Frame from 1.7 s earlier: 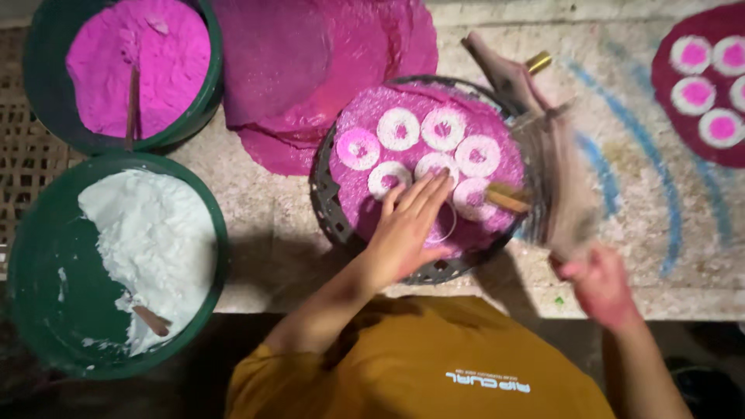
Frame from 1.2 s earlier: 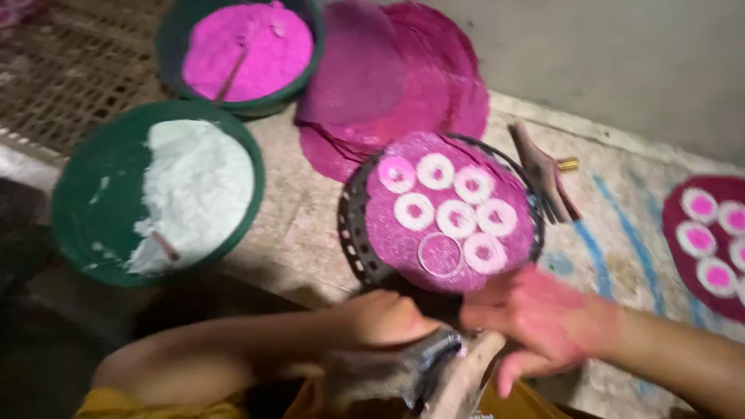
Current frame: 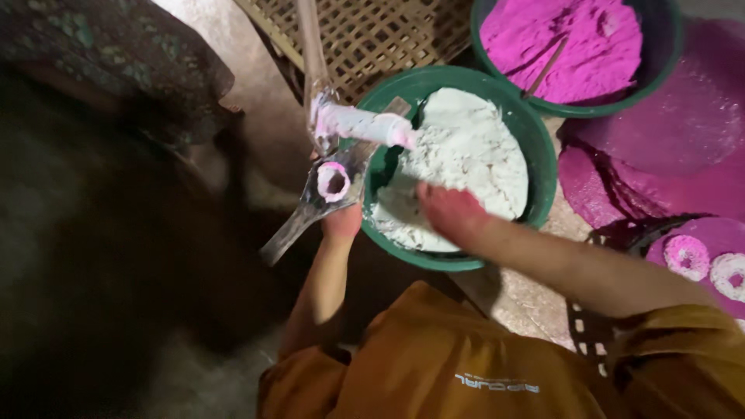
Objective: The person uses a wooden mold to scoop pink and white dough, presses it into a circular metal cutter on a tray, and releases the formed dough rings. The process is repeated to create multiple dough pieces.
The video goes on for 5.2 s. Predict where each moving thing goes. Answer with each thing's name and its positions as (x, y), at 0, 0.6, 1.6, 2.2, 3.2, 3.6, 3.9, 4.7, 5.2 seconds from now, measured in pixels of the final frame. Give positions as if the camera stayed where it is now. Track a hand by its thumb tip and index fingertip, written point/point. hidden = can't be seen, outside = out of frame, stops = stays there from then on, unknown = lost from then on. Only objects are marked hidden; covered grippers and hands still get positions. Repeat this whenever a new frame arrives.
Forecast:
wooden dough press with dark base and brass nozzle (white dough): (332, 169) (340, 175) (483, 228) (514, 227) (448, 121) (596, 240) outside outside outside
short wooden-handled spatula (white dough): hidden hidden (519, 251) (573, 259) (499, 232) (430, 242) stops
left hand: (364, 182)/(355, 169) (371, 176)/(356, 158) (502, 241)/(510, 201) (522, 235)/(533, 176) (463, 120)/(434, 87) (546, 277)/(564, 277) (650, 365)/(674, 358) outside outside
right hand: (428, 213)/(425, 196) (412, 190)/(408, 192) (575, 277)/(547, 247) (648, 300)/(627, 266) (535, 272)/(526, 235) outside/(725, 188) outside outside outside

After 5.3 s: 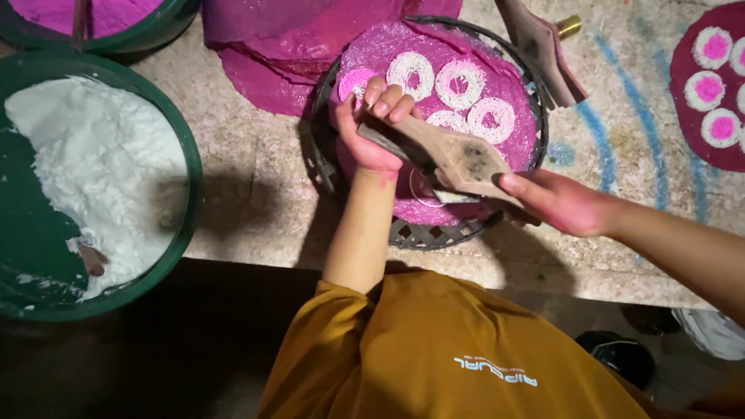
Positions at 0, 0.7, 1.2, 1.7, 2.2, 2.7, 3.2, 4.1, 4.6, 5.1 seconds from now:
wooden dough press with dark base and brass nozzle (white dough): (463, 163) (460, 155) (490, 166) (595, 195) (609, 208) (586, 198) (507, 185) (380, 167) (361, 159) (453, 115)
thin circular ring cutter: (431, 186) (431, 186) (431, 186) (439, 188) (440, 189) (379, 189) (376, 190) (362, 187) stops
left hand: (353, 100)/(371, 109) (362, 82)/(379, 95) (403, 107)/(428, 111) (451, 216)/(429, 153) (450, 209)/(419, 153) (397, 215)/(352, 155) (394, 216)/(350, 151) (271, 127)/(299, 145) (249, 116)/(278, 136) (359, 156)/(341, 121)
right hand: (506, 179)/(504, 213) (492, 172)/(493, 186) (541, 181)/(541, 213) (630, 252)/(573, 224) (647, 268)/(583, 232) (626, 257)/(566, 227) (548, 223)/(500, 227) (411, 167)/(437, 187) (393, 166)/(410, 172) (491, 133)/(497, 156)

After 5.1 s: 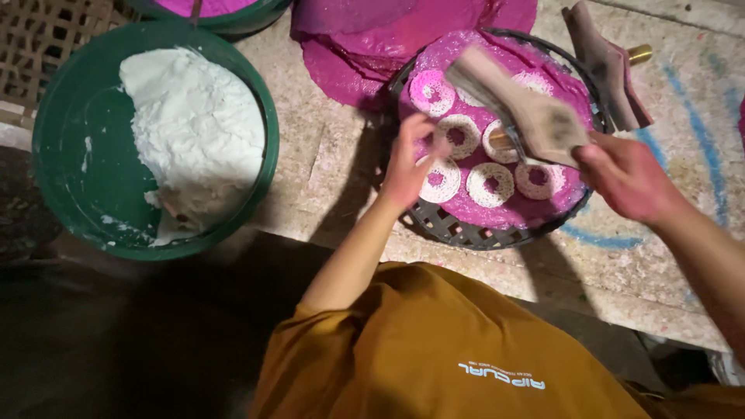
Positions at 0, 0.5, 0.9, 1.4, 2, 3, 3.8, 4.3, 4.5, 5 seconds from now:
wooden dough press with dark base and brass nozzle (white dough): (538, 122) (718, 190) (653, 226) stops
light wooden dough press with brass nozzle (pink dough): (605, 66) (605, 66) (605, 66) (624, 79) (530, 222) (217, 194) (118, 126) (111, 130) (108, 109) (261, 76)
thin circular ring cutter: (436, 179) (411, 175) (354, 204) (382, 223) (359, 196) stops
long wooden-handled spatula (pink dough): (196, 12) (196, 12) (196, 12) (196, 12) (196, 12) (196, 12) outside outside outside (321, 41)
left hand: (436, 149)/(422, 112) (432, 195)/(383, 156) (376, 210)/(332, 184) (416, 223)/(381, 202) (586, 337)/(614, 292) (71, 244)/(141, 195) (114, 133)/(103, 111) (104, 126)/(94, 110) (104, 116)/(93, 101) (187, 80)/(178, 51)
right hand: (580, 145)/(576, 170) (704, 242)/(675, 232) (646, 257)/(674, 275) (651, 144)/(694, 111) (650, 290)/(624, 240) (292, 142)/(275, 132) outside outside outside (309, 53)/(291, 46)

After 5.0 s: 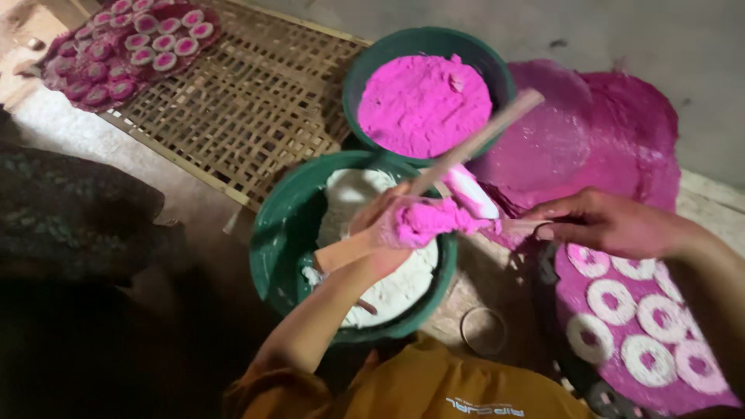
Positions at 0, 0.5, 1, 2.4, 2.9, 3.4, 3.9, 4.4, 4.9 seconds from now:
light wooden dough press with brass nozzle (pink dough): (417, 212) (475, 244) (515, 245) (514, 283) (498, 234) (435, 198) (446, 228) outside outside
long wooden-handled spatula (pink dough): (541, 225) (686, 334) (601, 326) (637, 322) (540, 295) (491, 278) (462, 215) (435, 158) (435, 158)
left hand: (399, 215)/(401, 195) (460, 236)/(470, 231) (527, 256)/(522, 224) (527, 284)/(530, 251) (502, 250)/(498, 219) (436, 211)/(405, 175) (440, 285)/(457, 260) outside/(634, 368) outside
right hand: (535, 233)/(510, 220) (648, 347)/(611, 302) (615, 356)/(600, 313) (578, 322)/(575, 312) (563, 329)/(552, 279) (526, 309)/(509, 272) (550, 144)/(528, 93) outside outside

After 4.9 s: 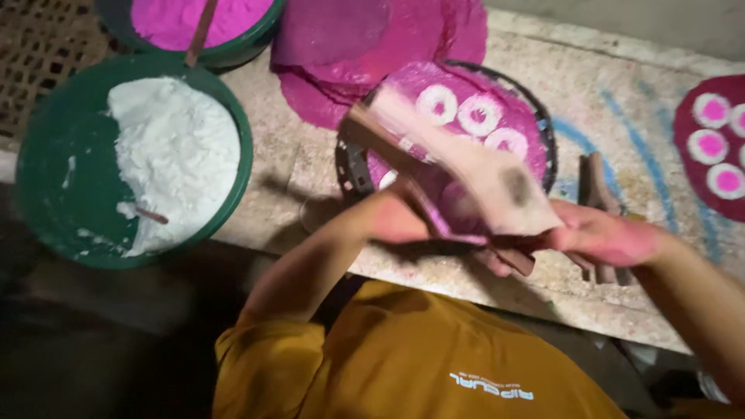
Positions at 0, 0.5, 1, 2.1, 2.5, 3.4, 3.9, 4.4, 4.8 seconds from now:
light wooden dough press with brass nozzle (pink dough): (483, 192) (464, 157) (445, 152) (456, 106) (445, 77) (564, 99) (593, 125) (452, 134) (445, 142)
round black lattice tray with pink liner: (448, 157) (448, 157) (448, 157) (448, 157) (448, 157) (448, 157) (456, 168) (462, 164) (462, 164)
left hand: (468, 258)/(505, 185) (363, 88)/(394, 88) (356, 86)/(376, 95) (376, 44)/(395, 51) (359, 12)/(376, 15) (376, 196)/(340, 165) (367, 127)/(371, 103) (356, 64)/(388, 82) (357, 79)/(382, 97)
right hand: (545, 238)/(502, 209) (512, 169)/(489, 207) (480, 167)/(479, 201) (491, 133)/(496, 164) (479, 94)/(485, 121) (579, 159)/(524, 140) (614, 169)/(555, 154) (488, 153)/(487, 191) (470, 162)/(475, 182)

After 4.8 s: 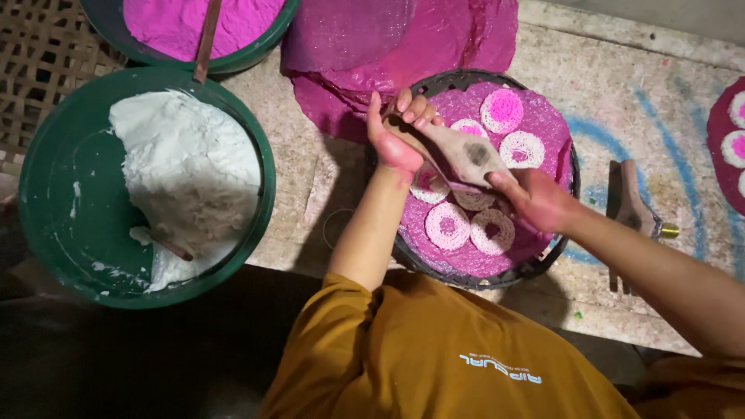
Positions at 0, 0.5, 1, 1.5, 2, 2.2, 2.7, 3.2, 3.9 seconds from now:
light wooden dough press with brass nozzle (pink dough): (463, 155) (487, 190) (491, 193) (545, 208) (546, 201) (541, 188) (519, 168) (553, 174) (576, 168)
left hand: (370, 89)/(397, 108) (403, 118)/(425, 136) (404, 124)/(428, 146) (470, 130)/(487, 151) (474, 126)/(493, 149) (472, 105)/(490, 129) (449, 96)/(463, 118) (487, 94)/(500, 114) (513, 90)/(529, 112)
right hand: (489, 175)/(491, 192) (530, 209)/(524, 237) (515, 215)/(516, 221) (580, 231)/(579, 253) (569, 228)/(568, 236) (568, 208)/(562, 231) (544, 193)/(547, 197) (584, 200)/(581, 223) (601, 197)/(606, 205)

